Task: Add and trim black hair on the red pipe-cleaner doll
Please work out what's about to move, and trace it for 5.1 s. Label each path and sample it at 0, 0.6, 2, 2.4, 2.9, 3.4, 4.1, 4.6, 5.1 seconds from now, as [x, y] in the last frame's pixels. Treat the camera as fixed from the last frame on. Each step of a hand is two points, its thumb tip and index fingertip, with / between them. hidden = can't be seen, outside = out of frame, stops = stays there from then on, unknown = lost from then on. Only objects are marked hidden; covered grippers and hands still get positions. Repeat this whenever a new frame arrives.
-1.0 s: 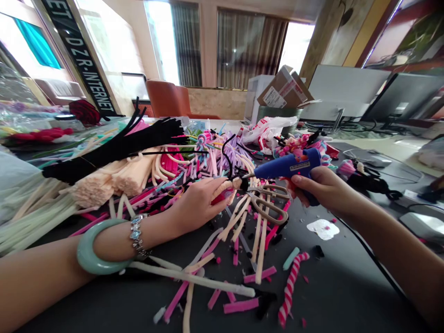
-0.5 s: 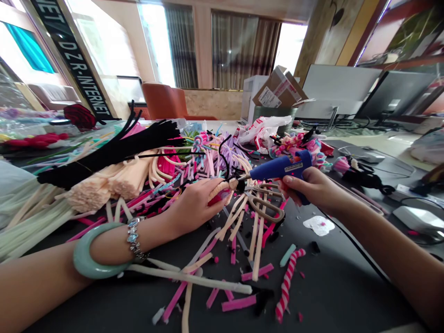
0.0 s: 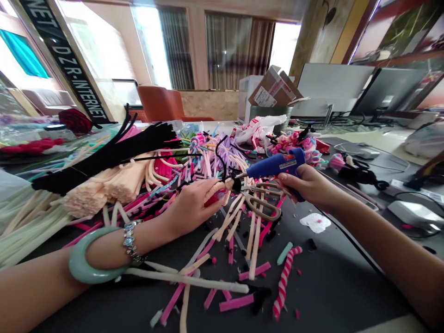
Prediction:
left hand: [226, 199]/[224, 188] [226, 200]/[224, 187] [225, 199]/[222, 188] [225, 198]/[222, 188] [224, 197]/[221, 189] [222, 195]/[220, 188] [219, 194]/[220, 188] [218, 194]/[219, 189] [215, 193]/[218, 185]

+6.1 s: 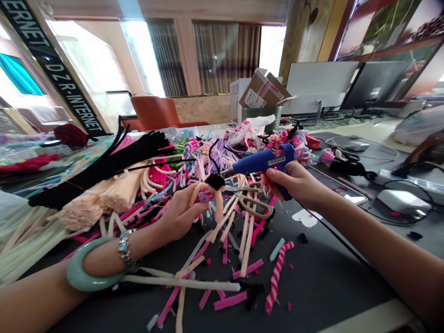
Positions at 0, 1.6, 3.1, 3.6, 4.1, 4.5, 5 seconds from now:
blue hot glue gun: [268, 160] [268, 161] [268, 162] [268, 162] [268, 163] [267, 164] [270, 170]
right hand: [264, 169]/[267, 187] [263, 170]/[276, 188] [262, 173]/[277, 190] [262, 173]/[277, 191] [261, 176]/[275, 190] [260, 178]/[271, 192] [257, 189]/[265, 188]

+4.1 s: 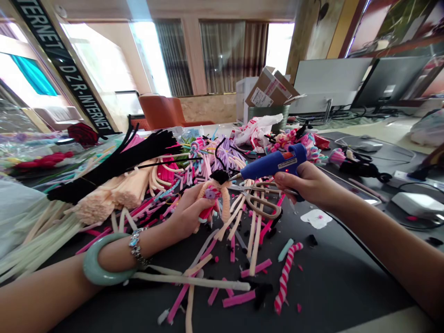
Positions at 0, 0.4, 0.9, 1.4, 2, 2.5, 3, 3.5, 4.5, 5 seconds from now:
blue hot glue gun: [277, 162] [277, 163] [279, 169] [280, 170] [280, 170] [281, 168] [280, 168] [280, 172] [278, 175] [282, 170]
right hand: [270, 175]/[284, 189] [269, 177]/[280, 191] [267, 188]/[274, 188] unknown

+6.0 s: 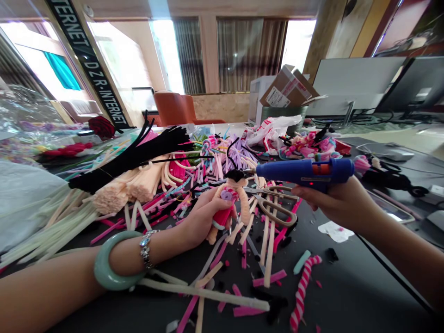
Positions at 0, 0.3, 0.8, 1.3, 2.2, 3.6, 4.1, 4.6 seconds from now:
blue hot glue gun: [308, 171] [308, 171] [307, 172] [307, 172] [307, 173] hidden [310, 185] [309, 187]
red pipe-cleaner doll: [228, 197] [228, 198] [228, 198] [229, 199] [230, 201] [235, 214] [236, 221] [237, 222]
left hand: [233, 203]/[231, 205] [232, 204]/[231, 204] [233, 205]/[234, 204] [232, 207]/[232, 206] [231, 210]/[229, 211] [232, 218]/[234, 220] [241, 225]/[243, 224] [241, 227]/[243, 226]
right hand: [290, 190]/[293, 187] [289, 190]/[292, 188] [288, 191]/[290, 188] [289, 192]/[289, 189] [288, 193]/[296, 195] unknown

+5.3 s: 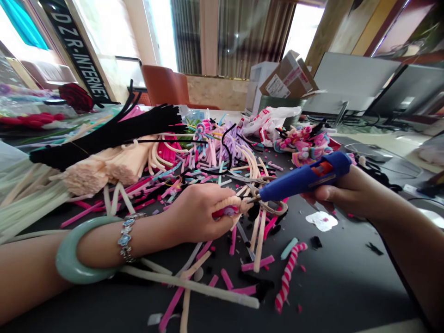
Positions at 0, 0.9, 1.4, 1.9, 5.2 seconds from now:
red pipe-cleaner doll: [229, 210] [229, 209] [228, 209] [228, 208] [170, 145]
bent black pipe cleaner: [227, 147] [227, 147] [227, 147] [227, 147] [243, 115]
left hand: [233, 214]/[237, 212] [233, 214]/[234, 210] [231, 213]/[233, 210] [232, 210]/[231, 209] [162, 133]/[170, 133]

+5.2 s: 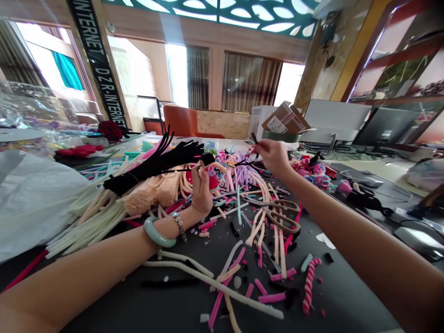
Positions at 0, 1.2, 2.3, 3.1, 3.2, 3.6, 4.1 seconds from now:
red pipe-cleaner doll: [209, 176] [245, 196] [241, 197] [242, 195] [242, 194] [245, 196] [245, 198]
bent black pipe cleaner: [255, 151] [275, 175] [250, 184] [245, 187] [245, 186] [253, 184] [257, 182]
left hand: [206, 168]/[208, 167] [244, 195]/[246, 196] [240, 190]/[243, 200] [242, 191]/[241, 199] stops
right hand: [254, 145]/[251, 149] [258, 181]/[267, 181] [243, 185]/[252, 187] [243, 181]/[248, 180] [243, 181]/[250, 179] [251, 183]/[259, 176] [262, 180]/[269, 179]

